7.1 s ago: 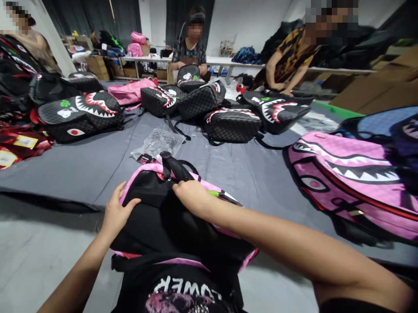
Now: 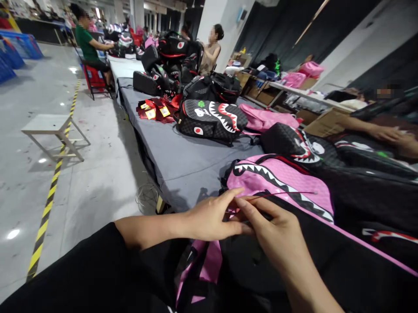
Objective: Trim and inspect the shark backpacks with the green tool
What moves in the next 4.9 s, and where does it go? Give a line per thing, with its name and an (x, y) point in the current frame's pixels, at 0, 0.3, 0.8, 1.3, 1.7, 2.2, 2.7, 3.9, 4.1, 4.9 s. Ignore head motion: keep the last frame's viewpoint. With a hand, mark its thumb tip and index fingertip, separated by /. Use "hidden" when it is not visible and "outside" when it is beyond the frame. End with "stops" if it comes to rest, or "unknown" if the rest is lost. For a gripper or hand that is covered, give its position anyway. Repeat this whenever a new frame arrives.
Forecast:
pink shark backpack: (300, 261) (288, 249) (288, 249) (297, 292) outside (254, 300) (265, 311) (244, 290) (245, 286) (246, 284)
green pen-shaped trimming tool: hidden (249, 236) (280, 280) outside outside hidden outside outside outside outside
red tag with yellow label: (243, 203) (196, 212) (172, 133) (161, 122) stops
left hand: (251, 231)/(251, 188) (209, 202)/(209, 198) (185, 136)/(181, 132) outside outside outside outside outside outside outside
right hand: (237, 199)/(234, 204) (232, 190)/(236, 183) unknown

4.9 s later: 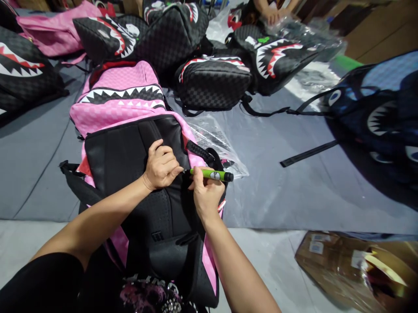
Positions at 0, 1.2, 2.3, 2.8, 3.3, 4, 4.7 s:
pink shark backpack: (147, 196) (152, 200) (104, 291) (118, 289) (130, 252) (140, 231) (136, 230)
green pen-shaped trimming tool: (209, 175) (208, 174) (203, 268) (122, 250) (135, 229) (155, 209) (138, 201)
left hand: (182, 167)/(177, 169) (183, 166)/(178, 168) (95, 253)/(78, 233) (81, 219)/(68, 197) (125, 194)/(123, 153) (127, 185)/(129, 152) (127, 182)/(126, 150)
right hand: (195, 167)/(192, 173) (194, 167)/(190, 177) (189, 246)/(166, 248) (120, 239)/(98, 237) (128, 221)/(113, 219) (135, 205)/(142, 191) (130, 203)/(124, 198)

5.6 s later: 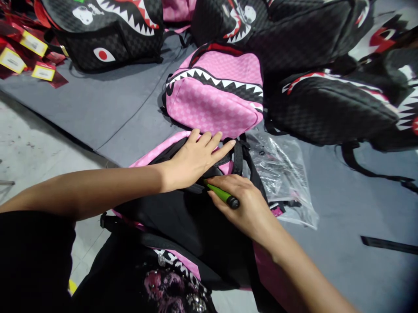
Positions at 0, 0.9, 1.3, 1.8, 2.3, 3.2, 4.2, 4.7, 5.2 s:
pink shark backpack: (199, 217) (193, 215) (187, 212) (187, 211) (186, 210) (188, 212) (202, 227) (208, 234) (204, 227)
green pen-shaped trimming tool: (222, 195) (220, 191) (215, 190) (218, 192) (218, 191) (219, 193) (205, 201) (206, 199) (196, 191)
left hand: (208, 163)/(232, 141) (204, 160)/(227, 142) (205, 159)/(226, 142) (206, 158)/(225, 142) (206, 158)/(224, 142) (205, 158)/(224, 142) (174, 175)/(212, 133) (168, 163)/(206, 134) (166, 160)/(194, 121)
right hand: (209, 190)/(203, 183) (206, 186)/(201, 180) (204, 186)/(200, 180) (205, 187)/(203, 181) (204, 186)/(202, 181) (206, 185)/(203, 181) (194, 195)/(189, 192) (197, 193)/(192, 188) (186, 189)/(185, 180)

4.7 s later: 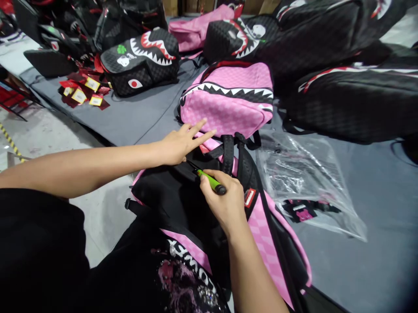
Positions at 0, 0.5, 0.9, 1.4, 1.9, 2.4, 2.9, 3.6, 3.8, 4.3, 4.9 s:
pink shark backpack: (216, 217) (211, 209) (207, 202) (204, 199) (204, 200) (202, 199) stops
green pen-shaped trimming tool: (211, 182) (202, 175) (199, 169) stops
left hand: (180, 156)/(211, 130) (178, 153)/(201, 120) (180, 151)/(201, 121) (180, 149)/(201, 122) stops
right hand: (203, 175)/(199, 173) (193, 172)/(193, 166) (189, 166)/(191, 163) (189, 165)/(190, 161) stops

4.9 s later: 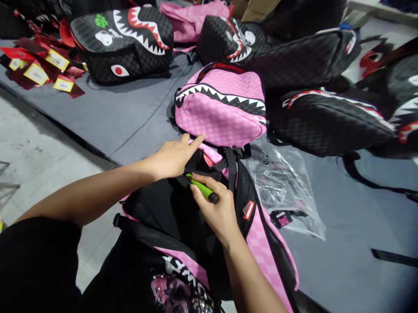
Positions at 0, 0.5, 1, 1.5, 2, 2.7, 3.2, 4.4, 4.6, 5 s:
pink shark backpack: (206, 223) (207, 223) (205, 224) (190, 214) (200, 223) (215, 244) (203, 248) (197, 231) (190, 229) (196, 232)
green pen-shaped trimming tool: (203, 189) (206, 190) (203, 189) (217, 193) (287, 225) (409, 312) (298, 277) hidden hidden (250, 182)
small black and pink card: hidden hidden hidden hidden (283, 216) (363, 242) (229, 218) hidden hidden hidden
left hand: (181, 164)/(203, 136) (181, 163)/(203, 135) (179, 163)/(202, 135) (182, 162)/(201, 133) (182, 164)/(201, 134) (223, 173)/(226, 144) (227, 215)/(216, 213) (165, 182)/(160, 160) (163, 182)/(159, 160) (162, 178)/(158, 160)
right hand: (193, 187)/(190, 179) (195, 186)/(192, 179) (195, 186)/(192, 179) (211, 191)/(206, 185) (281, 222)/(281, 218) (376, 266)/(361, 246) (261, 237)/(253, 227) unknown

